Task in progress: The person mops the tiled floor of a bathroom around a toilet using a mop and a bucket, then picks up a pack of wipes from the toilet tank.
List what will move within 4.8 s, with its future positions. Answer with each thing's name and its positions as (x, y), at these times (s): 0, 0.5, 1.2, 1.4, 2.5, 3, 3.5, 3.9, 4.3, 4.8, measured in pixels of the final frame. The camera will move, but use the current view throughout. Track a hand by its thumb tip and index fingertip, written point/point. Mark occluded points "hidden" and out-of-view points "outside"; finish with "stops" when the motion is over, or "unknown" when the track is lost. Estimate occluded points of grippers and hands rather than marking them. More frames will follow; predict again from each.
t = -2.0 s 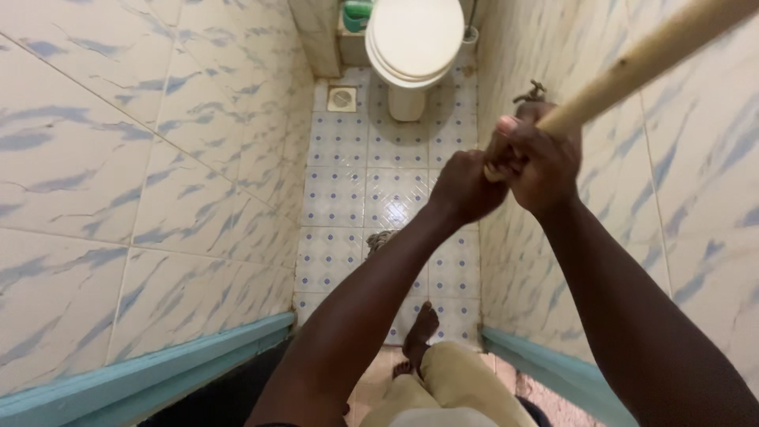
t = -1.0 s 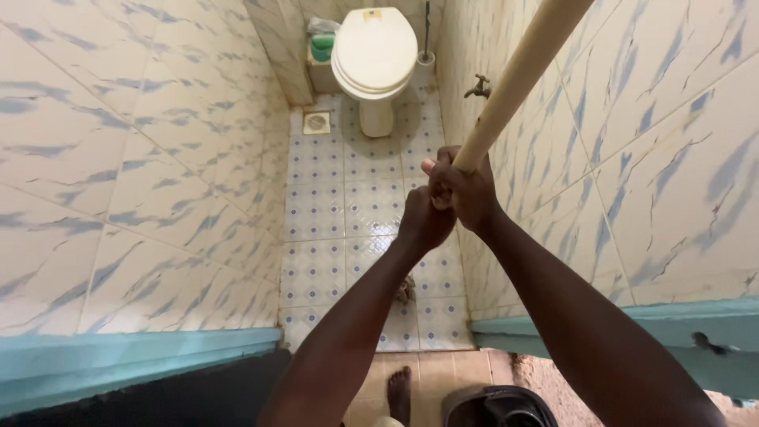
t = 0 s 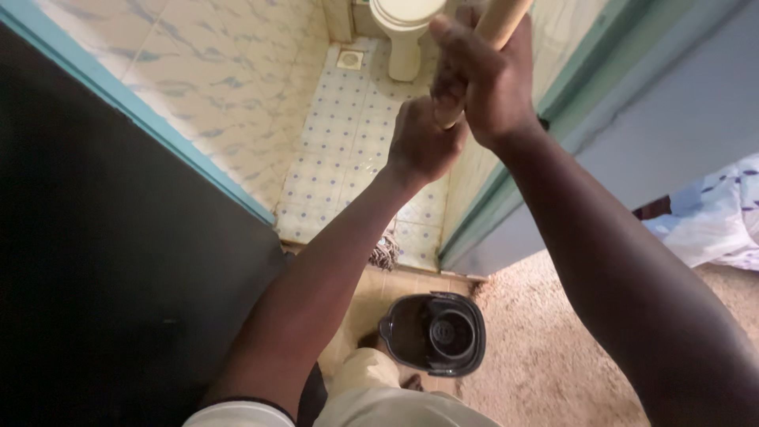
wooden-handled string mop: (448, 121) (532, 275) (495, 302) (470, 310) (501, 321) (500, 326) (509, 312) (480, 307) (468, 323) (489, 324)
left hand: (464, 111)/(460, 122) (548, 252)/(535, 265) (501, 315)/(501, 308) (473, 320)/(470, 307) (484, 336)/(487, 330) (477, 333)/(484, 329) (485, 326)/(480, 334) (472, 320)/(469, 320) (479, 324)/(472, 321) (490, 328)/(484, 323)
right hand: (443, 23)/(456, 61) (557, 206)/(574, 255) (469, 303)/(485, 328) (438, 314)/(455, 331) (476, 313)/(480, 344) (464, 359)/(498, 359) (479, 325)/(506, 354) (451, 323)/(477, 338) (437, 312)/(451, 337) (462, 359)/(484, 359)

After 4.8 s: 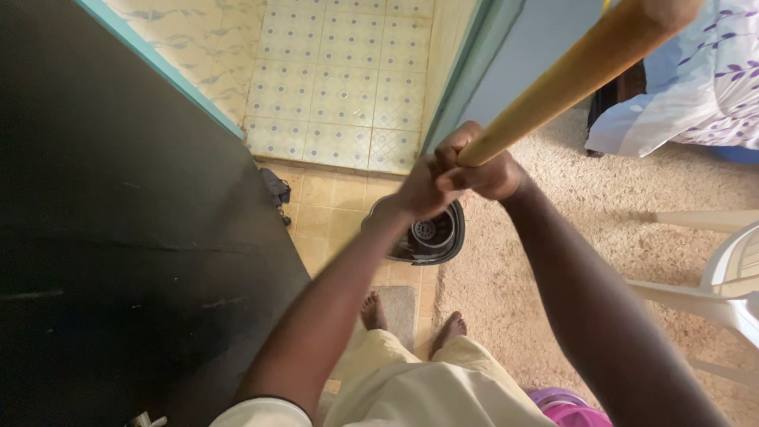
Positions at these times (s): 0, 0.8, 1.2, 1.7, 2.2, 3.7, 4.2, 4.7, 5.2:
wooden-handled string mop: (468, 158) (475, 156) (467, 169) (481, 162) (470, 178) (464, 144) (463, 117) (475, 130) (490, 129)
left hand: (469, 176)/(463, 172) (471, 178)/(457, 174) (467, 191)/(466, 192) (482, 194)/(481, 184) (461, 185)/(454, 186) (461, 154)/(458, 167) (456, 139)/(454, 155) (464, 145)/(464, 155) (488, 157)/(478, 175)
right hand: (441, 177)/(463, 178) (451, 188)/(478, 177) (436, 154)/(448, 177) (445, 155)/(465, 175) (450, 210)/(475, 194) (434, 149)/(446, 162) (426, 104)/(442, 134) (445, 123)/(456, 144) (482, 119)/(487, 138)

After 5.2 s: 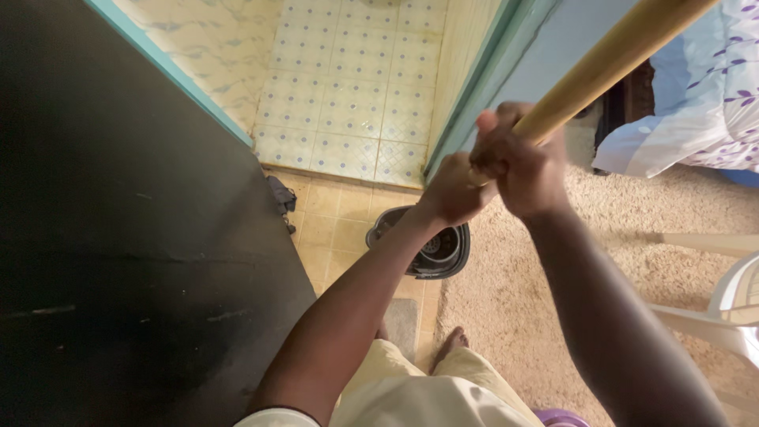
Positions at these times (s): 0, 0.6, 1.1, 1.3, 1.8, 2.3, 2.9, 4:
wooden-handled string mop: (504, 148) (490, 176) (504, 166) (498, 149) (479, 166) (480, 194) (485, 180) (549, 171)
left hand: (500, 175)/(489, 192) (473, 205)/(463, 208) (466, 205)/(459, 206) (461, 199)/(454, 207) (486, 190)/(475, 196) (461, 223)/(451, 168) (467, 208)/(465, 200) (562, 186)/(559, 170)
right hand: (498, 139)/(502, 158) (464, 171)/(471, 190) (576, 69)/(583, 116) (534, 119)/(535, 93) (429, 215)/(433, 199) (441, 202)/(441, 209) (450, 180)/(460, 196) (555, 133)/(575, 157)

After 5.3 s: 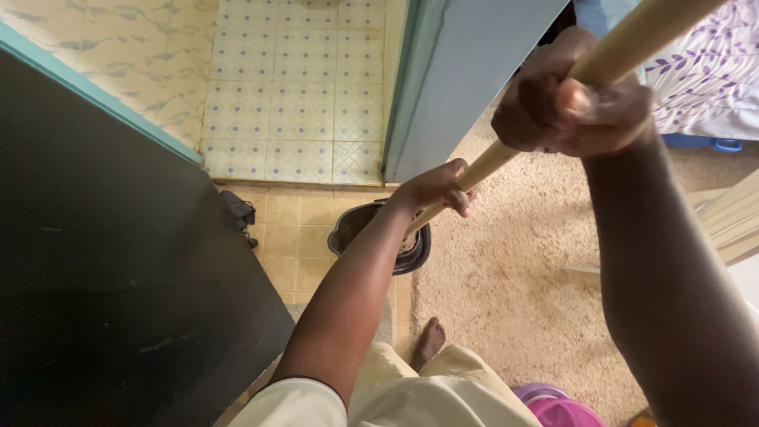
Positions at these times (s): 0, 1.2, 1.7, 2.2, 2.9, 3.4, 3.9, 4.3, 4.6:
wooden-handled string mop: (489, 163) (492, 151) (485, 157) (482, 154) (533, 125) (538, 120) (515, 161) (487, 144) (490, 139)
left hand: (471, 211)/(469, 191) (486, 198)/(463, 197) (478, 207)/(458, 198) (474, 200)/(458, 196) (550, 164)/(533, 162) (551, 163)/(540, 172) (537, 170)/(516, 194) (514, 158)/(501, 176) (515, 161)/(509, 169)
right hand: (576, 97)/(572, 126) (533, 58)/(564, 102) (519, 65)/(543, 110) (513, 73)/(540, 112) (543, 98)/(565, 134) (551, 138)/(578, 171) (655, 148)/(639, 166) (521, 60)/(546, 109) (536, 50)/(559, 96)

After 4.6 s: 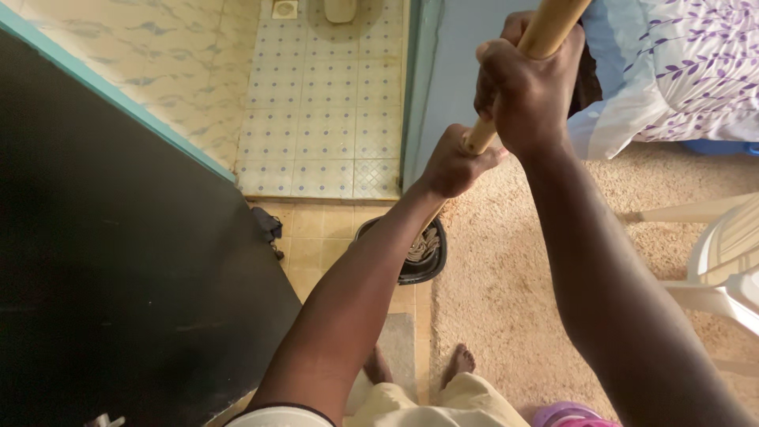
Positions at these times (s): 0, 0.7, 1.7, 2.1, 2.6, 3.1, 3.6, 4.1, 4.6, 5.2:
wooden-handled string mop: (480, 135) (485, 112) (494, 12) (481, 13) (479, 11) (475, 211) stops
left hand: (503, 152)/(498, 160) (503, 131)/(493, 141) (494, 61)/(487, 71) (489, 43)/(464, 25) (496, 47)/(461, 28) (398, 95)/(374, 78) (278, 91)/(265, 74) (247, 65)/(241, 54) outside outside
right hand: (491, 48)/(511, 80) (488, 20)/(508, 45) outside/(480, 11) (464, 8)/outside outside (408, 97)/(406, 67) (304, 71)/(307, 38) (288, 42)/(292, 18) outside outside

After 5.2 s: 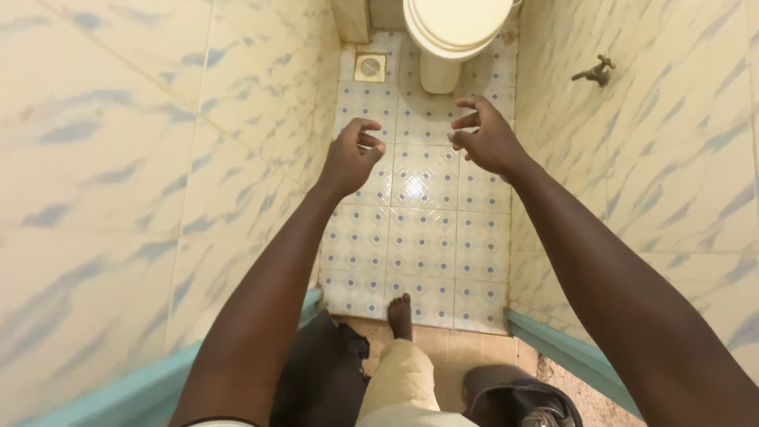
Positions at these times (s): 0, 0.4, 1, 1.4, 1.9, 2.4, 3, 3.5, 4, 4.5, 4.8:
left hand: (382, 146)/(376, 128) (375, 39)/(372, 26) outside outside outside outside outside outside outside outside outside
right hand: (453, 135)/(459, 104) (441, 41)/(448, 17) outside outside outside outside outside outside outside outside outside

